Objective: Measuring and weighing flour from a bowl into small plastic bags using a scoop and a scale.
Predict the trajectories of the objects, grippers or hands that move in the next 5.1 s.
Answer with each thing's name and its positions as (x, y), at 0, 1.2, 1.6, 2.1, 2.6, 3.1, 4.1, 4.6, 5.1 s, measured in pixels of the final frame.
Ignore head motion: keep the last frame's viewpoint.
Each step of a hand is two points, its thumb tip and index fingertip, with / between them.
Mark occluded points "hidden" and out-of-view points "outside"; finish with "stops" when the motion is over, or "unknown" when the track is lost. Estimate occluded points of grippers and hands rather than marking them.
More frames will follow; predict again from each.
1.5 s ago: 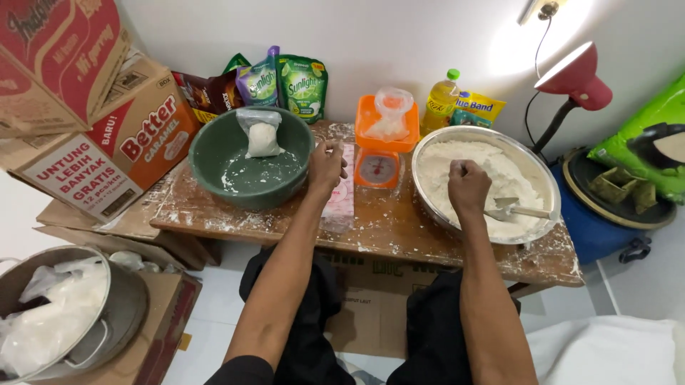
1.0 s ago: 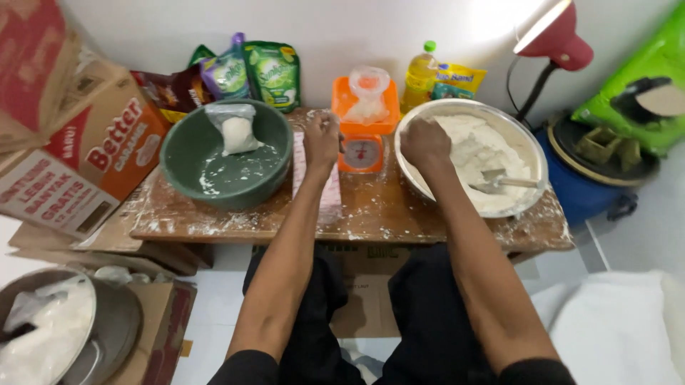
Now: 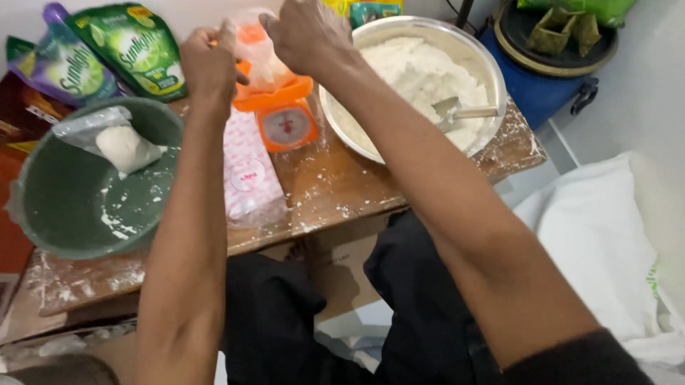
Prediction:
small clear plastic bag of flour: (257, 51) (393, 101) (424, 114) (411, 97) (412, 100) (411, 102) (426, 107) (426, 113) (434, 110)
metal flour scoop: (452, 112) (452, 112) (452, 112) (436, 126) (451, 123) (441, 121) (496, 105) (467, 117) (460, 101)
left hand: (228, 19)/(230, 40) (390, 70)/(379, 79) (413, 85)/(414, 93) (390, 74)/(394, 81) (392, 79)/(396, 85) (388, 83)/(392, 89) (410, 92)/(408, 93) (420, 98)/(420, 99) (424, 100)/(426, 103)
right hand: (263, 15)/(290, 36) (405, 79)/(411, 107) (448, 87)/(441, 131) (464, 118)/(462, 129) (486, 129)/(484, 142) (466, 134)/(465, 142) (533, 124)/(533, 121) (499, 131)/(500, 130) (494, 91)/(492, 107)

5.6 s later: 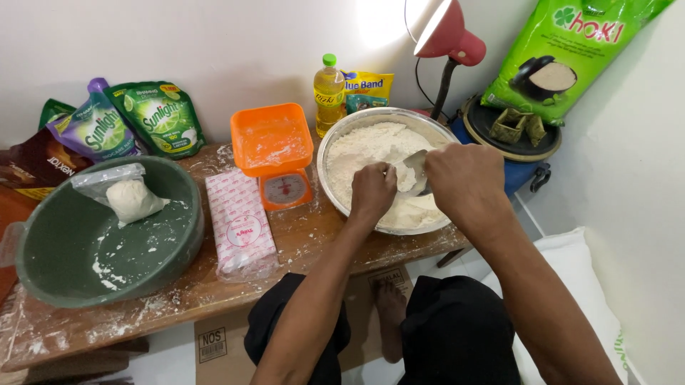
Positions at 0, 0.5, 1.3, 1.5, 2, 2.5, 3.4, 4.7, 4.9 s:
small clear plastic bag of flour: (401, 178) (398, 171) (398, 174) (397, 173) (391, 172) (391, 163) (310, 132) (261, 125) (261, 125)
metal flour scoop: (417, 172) (416, 167) (423, 189) (418, 188) stops
left hand: (392, 171)/(394, 173) (389, 171)/(391, 170) (380, 158)/(386, 157) (380, 156)/(387, 154) (388, 162)/(386, 155) (385, 137)/(383, 134) (290, 105)/(296, 103) (215, 109)/(217, 110) (215, 141)/(232, 149)
right hand: (447, 170)/(446, 186) (452, 167)/(449, 180) (437, 181)/(440, 187) (429, 147)/(424, 156) (406, 153)/(401, 167) (407, 149)/(401, 167) (325, 111)/(329, 138) (296, 105)/(303, 112) (307, 137)/(314, 143)

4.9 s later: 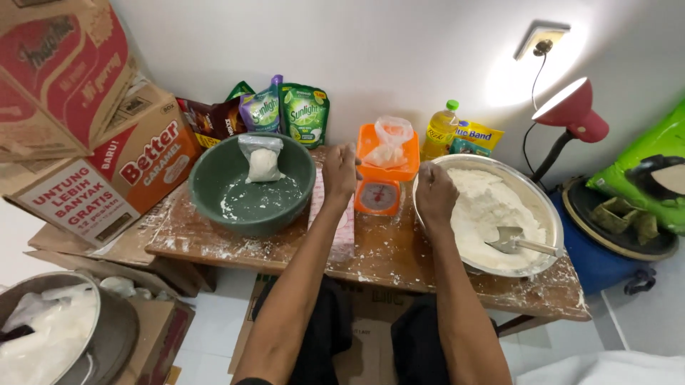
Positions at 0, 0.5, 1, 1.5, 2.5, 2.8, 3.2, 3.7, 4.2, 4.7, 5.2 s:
small clear plastic bag of flour: (390, 142) (390, 142) (390, 142) (390, 143) (410, 133) (433, 141) (461, 176) (492, 214) (481, 212) stops
metal flour scoop: (511, 241) (511, 241) (511, 241) (511, 241) (511, 241) (511, 241) (511, 241) (511, 241) (511, 244) (518, 241) (496, 243)
left hand: (351, 144)/(358, 155) (344, 163)/(350, 162) (353, 146)/(357, 144) (385, 129)/(370, 124) (395, 115)/(399, 117) (421, 121)/(427, 124) (462, 154)/(454, 157) (493, 191)/(489, 191) (479, 191)/(473, 196) (471, 191)/(467, 194) (475, 194)/(471, 197)
right hand: (423, 164)/(424, 172) (431, 182)/(432, 184) (427, 166)/(427, 167) (413, 130)/(417, 130) (430, 127)/(423, 142) (458, 133)/(446, 146) (489, 161)/(481, 176) (514, 195)/(508, 206) (526, 240)/(524, 251) (545, 251)/(545, 261) (513, 254)/(519, 260)

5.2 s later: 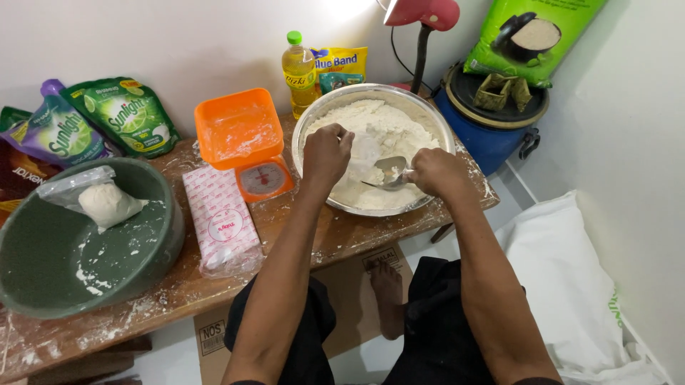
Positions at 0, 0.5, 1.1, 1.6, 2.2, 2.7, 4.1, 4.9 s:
small clear plastic bag of flour: (363, 155) (377, 156) (379, 155) (387, 160) (381, 153) (372, 148) (375, 159) (373, 144)
metal flour scoop: (390, 173) (424, 162) (430, 158) (414, 160) (391, 149) (382, 142) hidden (400, 170)
left hand: (349, 133)/(348, 137) (365, 139)/(364, 140) (367, 143)/(366, 142) (377, 146)/(375, 146) (371, 145)/(372, 146) (365, 144)/(368, 143) (373, 132)/(376, 129) (362, 125)/(363, 128)
right hand: (407, 178)/(415, 180) (445, 168)/(453, 175) (460, 165)/(462, 168) (440, 170)/(445, 169) (404, 140)/(411, 145) (429, 132)/(433, 159) (383, 150)/(388, 156) (384, 132)/(387, 147)

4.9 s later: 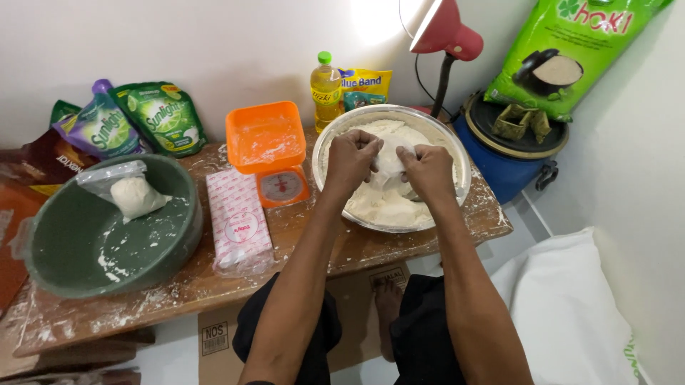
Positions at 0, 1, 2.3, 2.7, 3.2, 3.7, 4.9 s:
small clear plastic bag of flour: (389, 160) (308, 123) (262, 124) (262, 124) (262, 124) (262, 124) (269, 124)
left hand: (379, 141)/(380, 144) (289, 96)/(295, 99) (217, 98)/(226, 112) (220, 149)/(236, 161) (223, 164)/(234, 166) (222, 165)/(235, 169) (258, 108)/(257, 114)
right hand: (400, 150)/(401, 165) (329, 98)/(334, 115) (284, 91)/(293, 116) (307, 133)/(307, 145) (313, 136)/(311, 146) (317, 141)/(316, 152) (275, 110)/(283, 131)

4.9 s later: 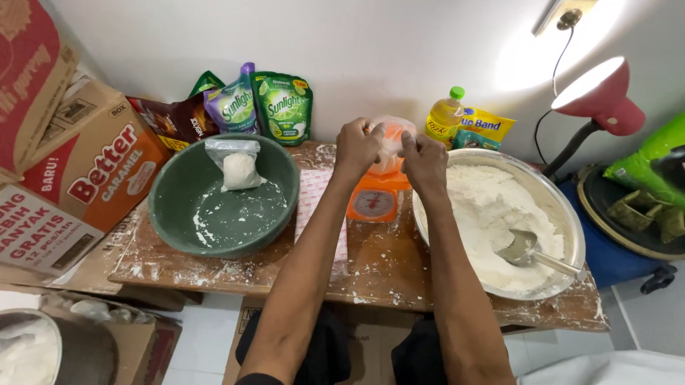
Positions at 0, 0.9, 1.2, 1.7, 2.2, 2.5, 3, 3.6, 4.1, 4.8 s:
small clear plastic bag of flour: (390, 144) (417, 137) (438, 148) (468, 176) (490, 216) (500, 225) (483, 219) (493, 223) (497, 224) (504, 232)
metal flour scoop: (523, 249) (523, 249) (523, 249) (523, 249) (523, 249) (521, 249) (518, 247) (545, 254) (504, 266) (533, 260)
left hand: (386, 127)/(380, 131) (401, 115)/(408, 118) (423, 125)/(430, 128) (457, 149)/(454, 154) (503, 183)/(500, 185) (511, 188)/(507, 193) (488, 189)/(479, 195) (494, 203)/(486, 202) (495, 205)/(488, 201) (506, 211)/(498, 203)
right hand: (402, 133)/(399, 154) (439, 129)/(428, 148) (462, 139)/(449, 155) (497, 158)/(485, 181) (520, 186)/(509, 205) (534, 201)/(519, 217) (540, 260)/(535, 269) (590, 277)/(585, 288) (537, 283)/(540, 287) (567, 280)/(570, 286)

